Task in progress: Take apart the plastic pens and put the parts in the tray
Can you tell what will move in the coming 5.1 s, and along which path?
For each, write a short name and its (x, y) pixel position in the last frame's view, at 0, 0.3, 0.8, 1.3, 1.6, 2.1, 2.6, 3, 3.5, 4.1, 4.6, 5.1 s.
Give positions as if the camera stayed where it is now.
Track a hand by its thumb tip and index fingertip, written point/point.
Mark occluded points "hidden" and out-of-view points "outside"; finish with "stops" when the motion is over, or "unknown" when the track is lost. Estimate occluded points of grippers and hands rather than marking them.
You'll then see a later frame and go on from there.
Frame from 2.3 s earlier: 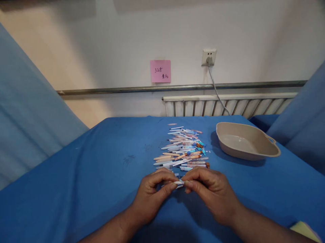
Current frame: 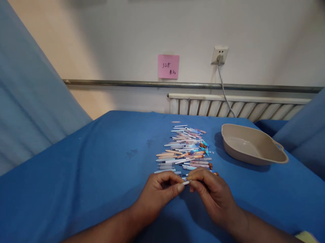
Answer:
peach pen barrel with white refill: (185, 183) (185, 183) (183, 176) (185, 174) (185, 176) (187, 178) (186, 179) (191, 187) (192, 182) (186, 178) (193, 203) (194, 203)
teal pen upper barrel: hidden hidden (214, 200) (214, 200) (214, 200) (213, 196) (201, 186) (198, 192) (197, 190) (195, 188) (196, 193) (201, 194)
left hand: (187, 187)/(186, 189) (187, 186)/(186, 189) (184, 179)/(184, 184) (185, 178)/(185, 182) (185, 181)/(186, 185) (190, 182)/(188, 187) (190, 182)/(189, 186) (195, 191)/(193, 193) (196, 185)/(193, 188) (191, 181)/(190, 185) (191, 204)/(195, 212) (193, 204)/(195, 211)
right hand: (193, 183)/(190, 189) (194, 183)/(188, 187) (198, 172)/(197, 179) (191, 174)/(196, 185) (210, 165)/(213, 168) (211, 189)/(212, 196) (208, 180)/(208, 186) (203, 184)/(204, 192) (204, 179)/(201, 186) (204, 196)/(203, 203) (205, 198)/(200, 200) (203, 181)/(205, 186)

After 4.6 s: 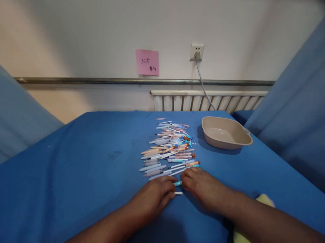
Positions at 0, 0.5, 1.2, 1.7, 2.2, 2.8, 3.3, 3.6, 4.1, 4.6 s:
peach pen barrel with white refill: (177, 193) (177, 193) (179, 193) (179, 187) (180, 191) (182, 197) (183, 200) stops
teal pen upper barrel: (178, 184) (181, 184) (179, 181) (177, 178) (178, 180) (179, 185) stops
left hand: (175, 195)/(178, 202) (177, 194)/(179, 201) (178, 193)/(180, 197) (176, 190)/(183, 187) (178, 193)/(183, 193) (180, 197)/(185, 201) (179, 201)/(186, 204) stops
right hand: (188, 187)/(184, 190) (184, 172)/(186, 177) (187, 169)/(186, 174) (191, 180)/(181, 177) (190, 182)/(180, 180) (187, 189)/(179, 185) (187, 193)/(180, 188) (188, 195)/(181, 191) (189, 193)/(181, 187) (192, 192)/(184, 185)

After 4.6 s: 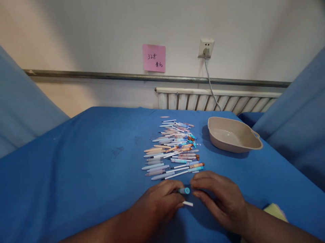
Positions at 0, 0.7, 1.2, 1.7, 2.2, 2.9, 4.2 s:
peach pen barrel with white refill: (187, 203) (180, 188) (177, 180) (184, 181) (169, 198) (170, 205) (186, 162)
teal pen upper barrel: (184, 191) (187, 196) (196, 166) (193, 167) (187, 177) (184, 186) (202, 149)
left hand: (182, 206)/(191, 208) (184, 204)/(193, 205) (180, 183)/(181, 186) (189, 184)/(187, 187) (183, 173)/(187, 181) (176, 168)/(191, 174) (184, 160)/(184, 171)
right hand: (197, 196)/(190, 189) (192, 201)/(185, 195) (199, 162)/(196, 154) (197, 160)/(196, 158) (191, 172)/(193, 168) (185, 185)/(184, 180) (197, 154)/(194, 152)

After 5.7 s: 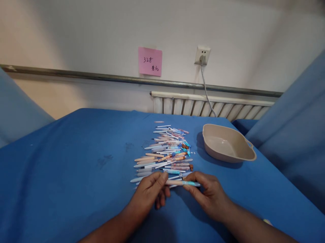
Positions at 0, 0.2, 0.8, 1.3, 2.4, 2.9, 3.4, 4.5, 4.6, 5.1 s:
peach pen barrel with white refill: (173, 183) (170, 182) (171, 184) (172, 183) (171, 181) (173, 179) (178, 188) (178, 212) stops
left hand: (170, 174)/(170, 184) (177, 185)/(170, 182) (175, 185)/(169, 186) (174, 181)/(168, 190) (172, 179)/(168, 188) (172, 180)/(168, 184) (180, 191)/(177, 196) (190, 199)/(188, 210) (192, 202)/(186, 206) (191, 197)/(187, 207)
right hand: (186, 187)/(183, 186) (187, 187)/(184, 186) (187, 188)/(184, 186) (187, 186)/(185, 186) (189, 187)/(187, 180) (194, 181)/(191, 179) (203, 174)/(197, 174) (194, 171)/(195, 179) stops

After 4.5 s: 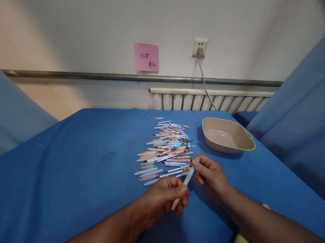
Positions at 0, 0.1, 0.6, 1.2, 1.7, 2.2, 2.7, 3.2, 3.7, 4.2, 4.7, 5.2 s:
peach pen barrel with white refill: (178, 198) (179, 199) (180, 199) (182, 199) (182, 199) (179, 198) (187, 193) (185, 193) (183, 192) (182, 207) (177, 198) (177, 196)
teal pen upper barrel: (190, 175) (190, 175) (191, 174) (192, 173) (193, 174) (191, 171) (195, 186) (191, 198) (192, 200) (197, 198) (194, 189) (193, 187)
left hand: (189, 187)/(188, 197) (191, 189)/(185, 194) (190, 185)/(187, 194) (188, 184)/(188, 199) (190, 186)/(188, 193) (187, 181)/(191, 198) (197, 202)/(187, 203) (187, 200)/(187, 199) (186, 197)/(187, 198) (189, 216)/(185, 214) (185, 202)/(180, 207) (189, 199)/(183, 213)
right hand: (192, 161)/(194, 169) (192, 162)/(194, 169) (193, 161)/(194, 168) (194, 161)/(196, 168) (195, 160)/(198, 168) (199, 157)/(193, 161) (190, 187)/(197, 188) (192, 203)/(189, 201) (192, 206)/(194, 208) (202, 199)/(195, 197) (195, 189)/(194, 191) (196, 185)/(194, 188)

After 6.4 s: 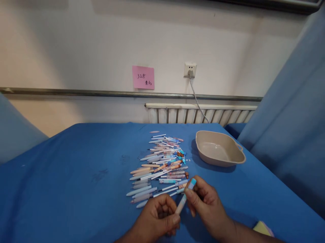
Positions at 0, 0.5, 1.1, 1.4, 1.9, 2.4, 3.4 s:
peach pen barrel with white refill: (179, 209) (178, 203) (175, 195) (176, 195) (171, 202) (174, 206) (175, 203)
teal pen upper barrel: (189, 189) (189, 187) (193, 180) (194, 180) (185, 190) (187, 198) (186, 196)
left hand: (181, 218)/(173, 216) (176, 202)/(179, 213) (170, 190)/(174, 212) (175, 197)/(173, 208) (174, 198)/(175, 208) (178, 204)/(175, 213) (177, 202)/(174, 212)
right hand: (185, 189)/(189, 198) (186, 188)/(184, 193) (188, 183)/(185, 184) (187, 184)/(185, 186) (188, 192)/(184, 181) (184, 196)/(186, 204) (185, 200)/(183, 200)

